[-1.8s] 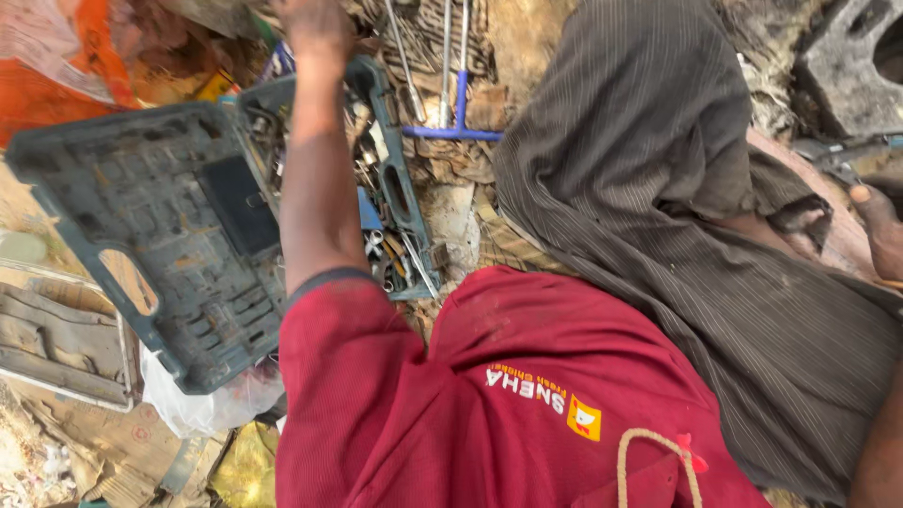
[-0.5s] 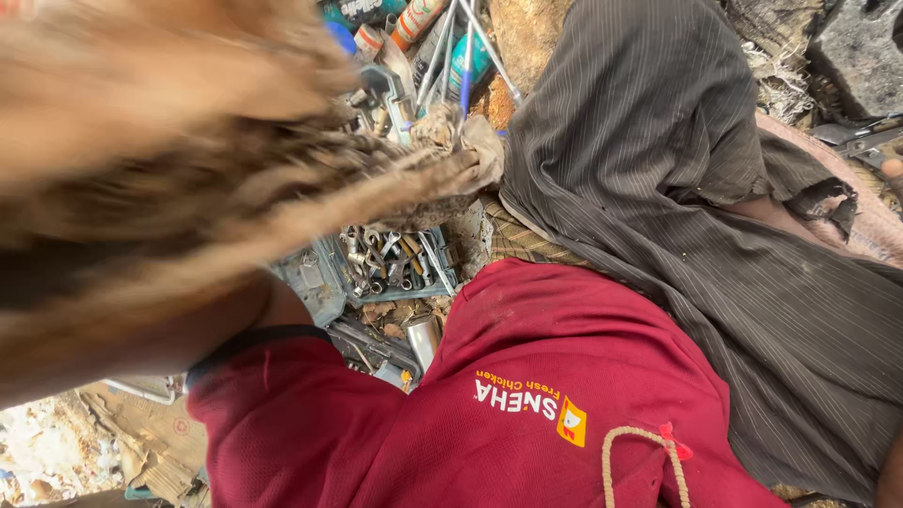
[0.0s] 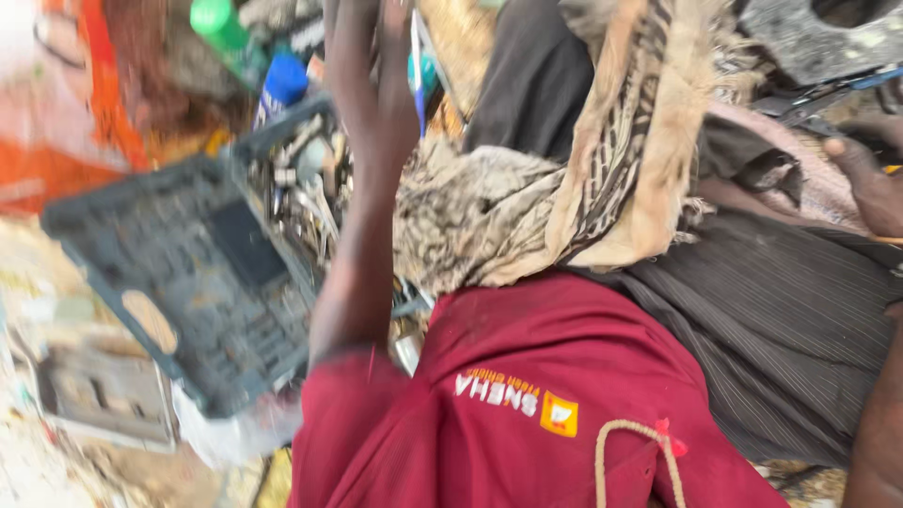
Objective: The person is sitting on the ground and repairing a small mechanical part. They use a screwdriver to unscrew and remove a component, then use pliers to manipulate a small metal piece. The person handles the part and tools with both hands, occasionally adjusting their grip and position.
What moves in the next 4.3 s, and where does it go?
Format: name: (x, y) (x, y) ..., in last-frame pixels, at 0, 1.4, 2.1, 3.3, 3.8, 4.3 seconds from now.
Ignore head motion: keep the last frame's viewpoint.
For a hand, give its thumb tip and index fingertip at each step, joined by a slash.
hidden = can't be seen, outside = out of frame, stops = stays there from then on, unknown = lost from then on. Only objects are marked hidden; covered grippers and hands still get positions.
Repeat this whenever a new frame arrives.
beige and black patterned cloth: (586, 176) (597, 151) (591, 85) stops
thin brass needle: hidden (579, 115) outside outside outside outside
small dark metal cylindrical part: hidden (775, 168) outside hidden outside outside
left hand: outside (571, 117)/(579, 88) (902, 120)/outside outside outside outside
right hand: (825, 146)/(837, 141) (761, 164)/(763, 151) outside outside outside outside

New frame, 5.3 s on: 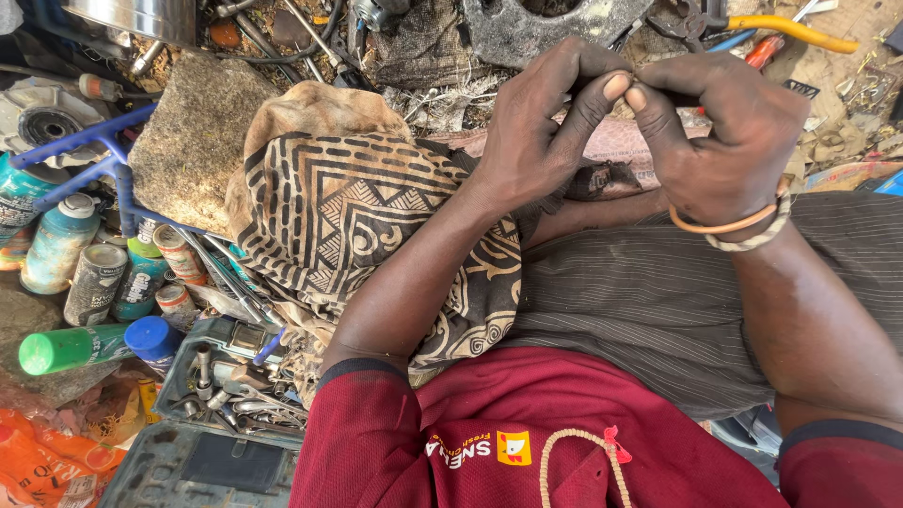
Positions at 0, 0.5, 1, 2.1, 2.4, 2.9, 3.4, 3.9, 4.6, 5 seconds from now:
thin brass needle: (631, 76) (625, 73) (620, 70) outside outside outside (667, 84) (652, 113) (660, 107) (656, 76)
small dark metal cylindrical part: hidden hidden hidden (652, 39) (657, 50) (668, 72) (680, 98) (662, 123) (667, 108) (670, 99)
left hand: (623, 89)/(621, 77) (621, 83)/(605, 74) (611, 70)/(592, 71) (575, 21)/(574, 5) outside (592, 7)/outside (652, 105)/(670, 67) (648, 123)/(660, 101) (646, 112)/(646, 94) (637, 82)/(636, 75)
right hand: (637, 91)/(653, 78) (632, 86)/(641, 74) (621, 80)/(640, 65) (664, 81)/(654, 74) (657, 24)/(647, 7) outside (689, 94)/(698, 88) (680, 114)/(680, 105) (666, 110)/(679, 115) (666, 103)/(675, 83)

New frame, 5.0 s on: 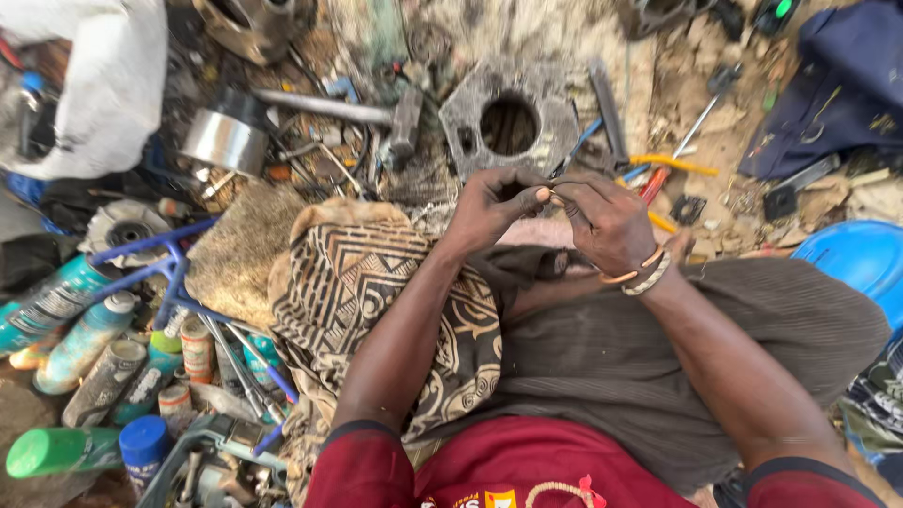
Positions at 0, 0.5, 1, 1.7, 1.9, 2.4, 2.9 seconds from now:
thin brass needle: (553, 192) (557, 195) (548, 188) (518, 164) (525, 165) hidden hidden
small dark metal cylindrical part: (562, 200) (559, 197) (557, 194) (572, 178) (579, 190) (557, 195) (532, 200)
left hand: (545, 198)/(546, 196) (547, 195)/(549, 190) (545, 201)/(551, 187) (506, 172)/(510, 161) (512, 167)/(512, 164) (503, 160)/(493, 145) (545, 182)/(532, 136)
right hand: (561, 204)/(560, 190) (565, 197)/(566, 189) (567, 191)/(562, 185) (580, 189)/(584, 181) (583, 171)/(580, 177) (359, 154)/(357, 134) (534, 194)/(534, 183)

